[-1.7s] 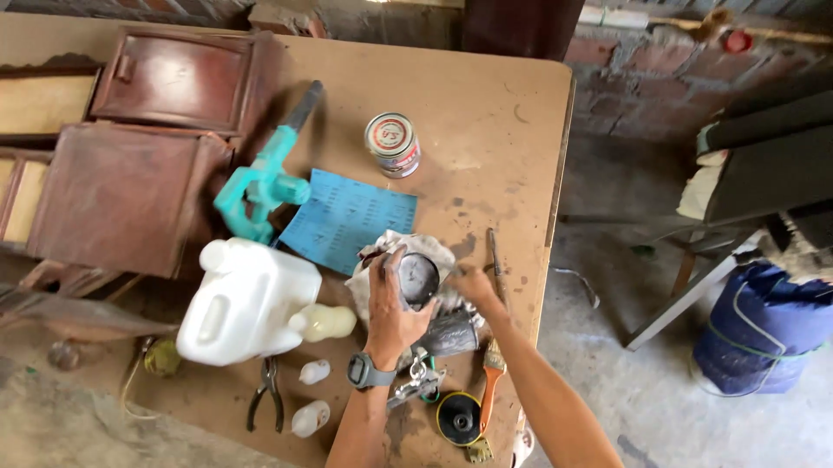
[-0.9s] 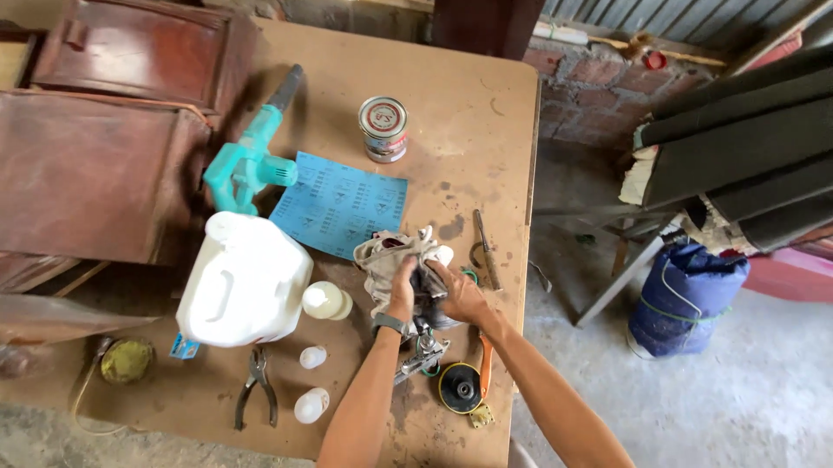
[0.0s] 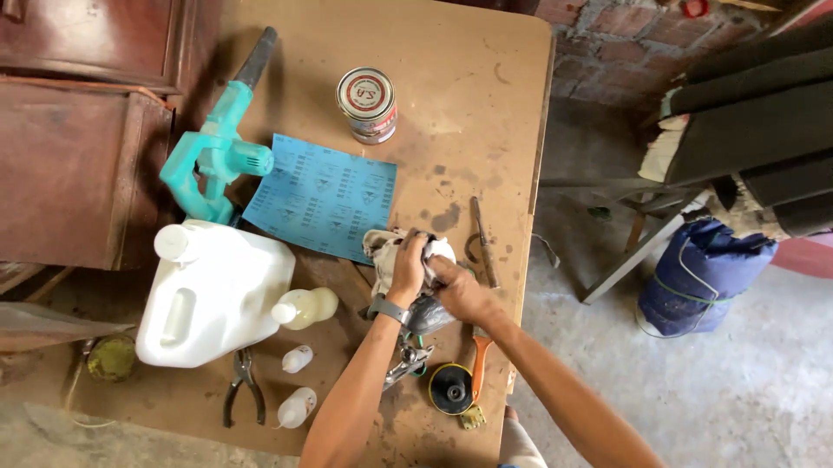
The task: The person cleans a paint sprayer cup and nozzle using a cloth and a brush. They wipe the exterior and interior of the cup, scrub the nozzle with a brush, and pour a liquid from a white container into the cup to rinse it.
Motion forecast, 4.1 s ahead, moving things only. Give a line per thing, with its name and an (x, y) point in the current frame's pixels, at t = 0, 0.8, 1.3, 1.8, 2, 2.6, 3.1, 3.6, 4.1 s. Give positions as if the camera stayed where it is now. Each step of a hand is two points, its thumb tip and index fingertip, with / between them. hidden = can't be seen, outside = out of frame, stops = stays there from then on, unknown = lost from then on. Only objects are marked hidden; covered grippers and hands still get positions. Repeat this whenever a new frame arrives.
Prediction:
round black sprayer cup lid: (419, 247) (408, 252) (393, 267) (384, 271) (391, 278) (409, 294) (410, 297) (420, 287) (403, 301)
stained white cloth: (397, 260) (404, 268) (442, 278) (403, 272) (402, 267) (392, 306) (418, 296) (431, 333) (415, 307)
left hand: (423, 233)/(415, 229) (425, 244)/(425, 249) (380, 271)/(383, 249) (389, 273)/(394, 244) (396, 273)/(406, 268) (413, 301)/(431, 273) (403, 269)/(403, 266) (419, 295)/(432, 265) (409, 270)/(401, 255)
right hand: (437, 289)/(419, 272) (428, 286)/(420, 271) (490, 271)/(486, 261) (417, 259)/(412, 248) (406, 273)/(413, 251) (405, 291)/(403, 281) (413, 285)/(423, 275) (408, 282)/(409, 275) (416, 285)/(418, 273)

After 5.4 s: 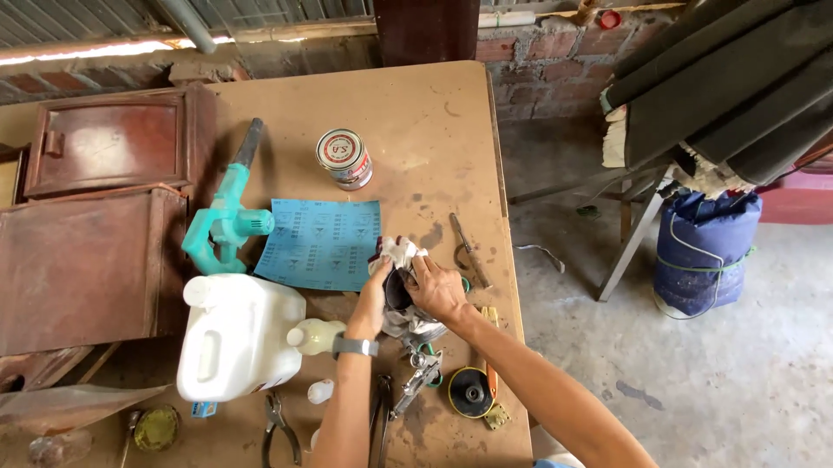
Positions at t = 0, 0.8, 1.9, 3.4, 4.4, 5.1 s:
round black sprayer cup lid: (397, 287) (367, 265) (398, 286) (389, 286) (394, 340) (400, 362)
stained white cloth: (405, 279) (414, 290) (423, 283) (416, 236) stops
metal paint spray gun with cup: (422, 354) (422, 354) (422, 354) (422, 354) (453, 399) (482, 397)
left hand: (389, 256)/(389, 256) (345, 254)/(355, 241) (404, 251)/(396, 258) (388, 275)/(381, 263) (408, 352)/(391, 332) (432, 390)/(411, 353)
right hand: (405, 280)/(415, 272) (427, 279)/(425, 285) (428, 288)/(429, 287) (468, 305)/(471, 300) (475, 416)/(435, 378) (521, 405)/(461, 362)

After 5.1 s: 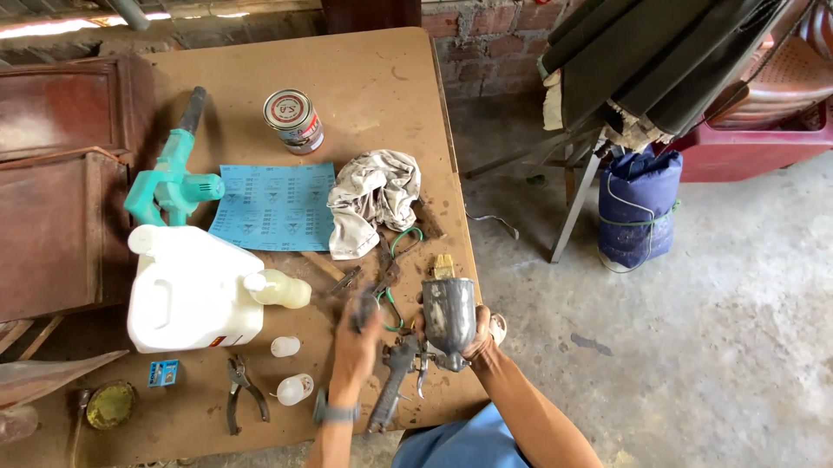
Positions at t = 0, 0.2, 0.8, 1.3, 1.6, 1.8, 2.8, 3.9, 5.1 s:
round black sprayer cup lid: (364, 309) (337, 324) stops
metal paint spray gun with cup: (442, 328) (425, 312) (395, 272) (376, 320) (368, 332) (375, 336) (430, 403) (445, 401) (444, 404)
green-handled scissors: (389, 274) (389, 274) (389, 274) (389, 274) (389, 278) (390, 279) (602, 395) (454, 440) (448, 422)
left hand: (392, 312)/(372, 288) (452, 340)/(398, 283) (419, 283)/(365, 258) (404, 327)/(360, 323) (398, 342)/(347, 336) (405, 344)/(353, 335) (462, 412)/(436, 372) (465, 422)/(447, 370) (461, 435)/(456, 375)
right hand: (477, 327)/(421, 296) (448, 309)/(409, 288) (412, 288)/(378, 279) (395, 276)/(397, 251) (400, 313)/(402, 307) (396, 315)/(399, 318) (599, 396)/(580, 409) (449, 434)/(446, 439) (441, 414)/(454, 406)

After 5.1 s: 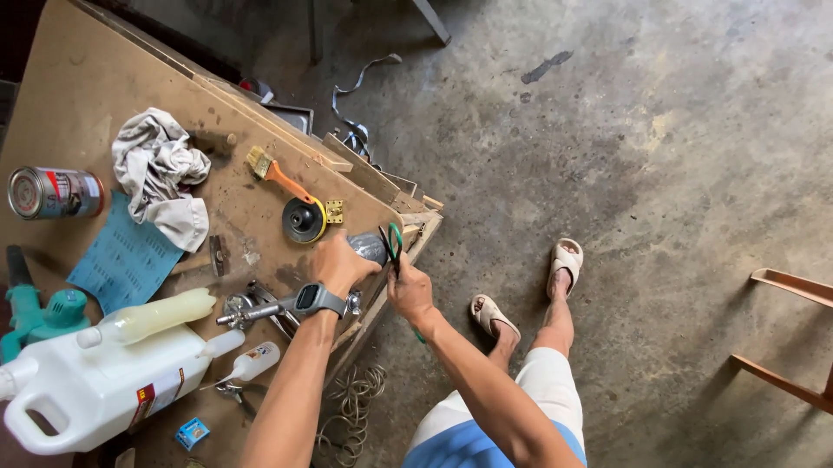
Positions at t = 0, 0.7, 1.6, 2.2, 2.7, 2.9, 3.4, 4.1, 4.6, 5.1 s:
metal paint spray gun with cup: (345, 266) (344, 272) (351, 270) (349, 272) (316, 284) (217, 356) (233, 411) (271, 355) (204, 263) (166, 177)
green-handled scissors: (400, 270) (404, 278) (404, 276) (400, 280) (438, 271) (392, 275) (314, 282) (278, 282) stops
left hand: (385, 273)/(343, 235) (383, 272)/(347, 237) (383, 277)/(352, 237) (383, 277)/(349, 238) (343, 292)/(310, 256) (223, 359)/(204, 335) (228, 445)/(252, 405) (289, 385)/(286, 345) (209, 280)/(223, 257) (66, 381)/(74, 376)
right hand: (394, 270)/(399, 254) (392, 272)/(395, 259) (395, 274)/(403, 261) (391, 277)/(401, 262) (426, 256)/(434, 249) (378, 271)/(390, 258) (304, 282)/(316, 273) (156, 335)/(137, 315) (214, 282)/(225, 276) (184, 204)/(198, 199)

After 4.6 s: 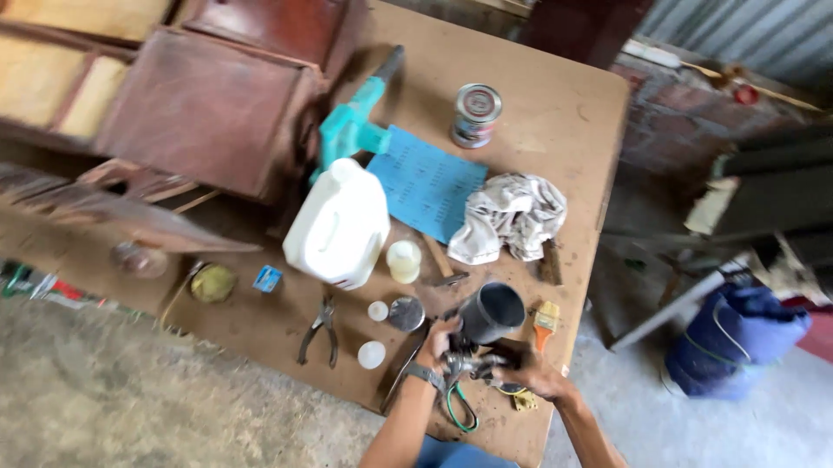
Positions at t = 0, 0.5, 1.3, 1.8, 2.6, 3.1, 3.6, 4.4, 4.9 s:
metal paint spray gun with cup: (484, 328) (526, 243) (518, 232) stops
large white plastic jug: (338, 226) (338, 226) (328, 243) (399, 354) outside outside (735, 324) (678, 227) (664, 212)
left hand: (460, 319)/(475, 316) (395, 281)/(391, 273) (315, 244)/(299, 246) (351, 399)/(340, 386) outside (825, 445)/(788, 419) (757, 303)/(724, 276) (662, 217)/(655, 208) (648, 193)/(615, 186)
right hand: (490, 370)/(479, 352) (507, 263)/(509, 266) (484, 329)/(487, 305) outside/(391, 395) outside outside (750, 330)/(745, 309) (698, 219)/(679, 204) (684, 193)/(665, 181)

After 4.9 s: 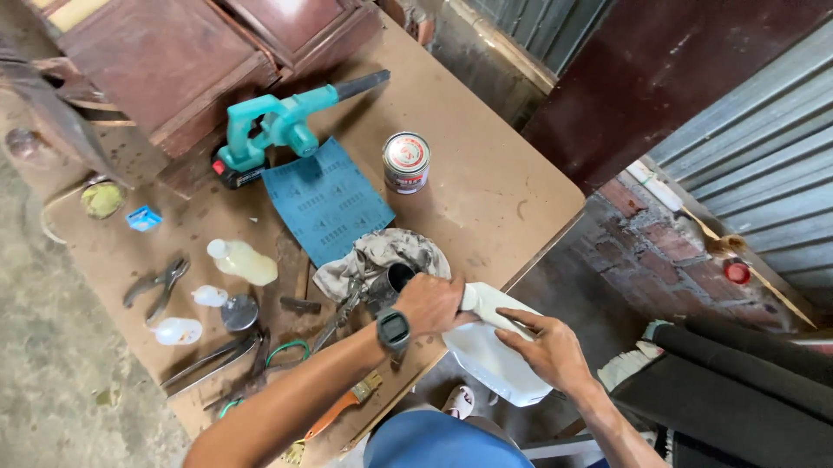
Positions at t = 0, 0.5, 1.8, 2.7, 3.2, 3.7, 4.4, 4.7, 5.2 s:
large white plastic jug: (498, 343) (493, 337) (484, 332) (483, 328) (476, 321) (485, 325) (490, 319) (490, 318) (476, 320)
left hand: (479, 315)/(460, 292) (464, 313)/(463, 287) (459, 304)/(446, 285) (396, 305)/(381, 297) (401, 298)/(395, 286) (389, 296)/(387, 283) (393, 301)/(392, 288) (393, 300)/(392, 287) (395, 288)/(391, 283)
right hand: (499, 332)/(499, 312) (489, 322)/(491, 301) (473, 318)/(474, 301) (470, 312)/(471, 299) (451, 310)/(453, 299) (452, 316)/(453, 306) (451, 315)/(455, 307) (450, 314)/(455, 306) (462, 316)/(465, 305)

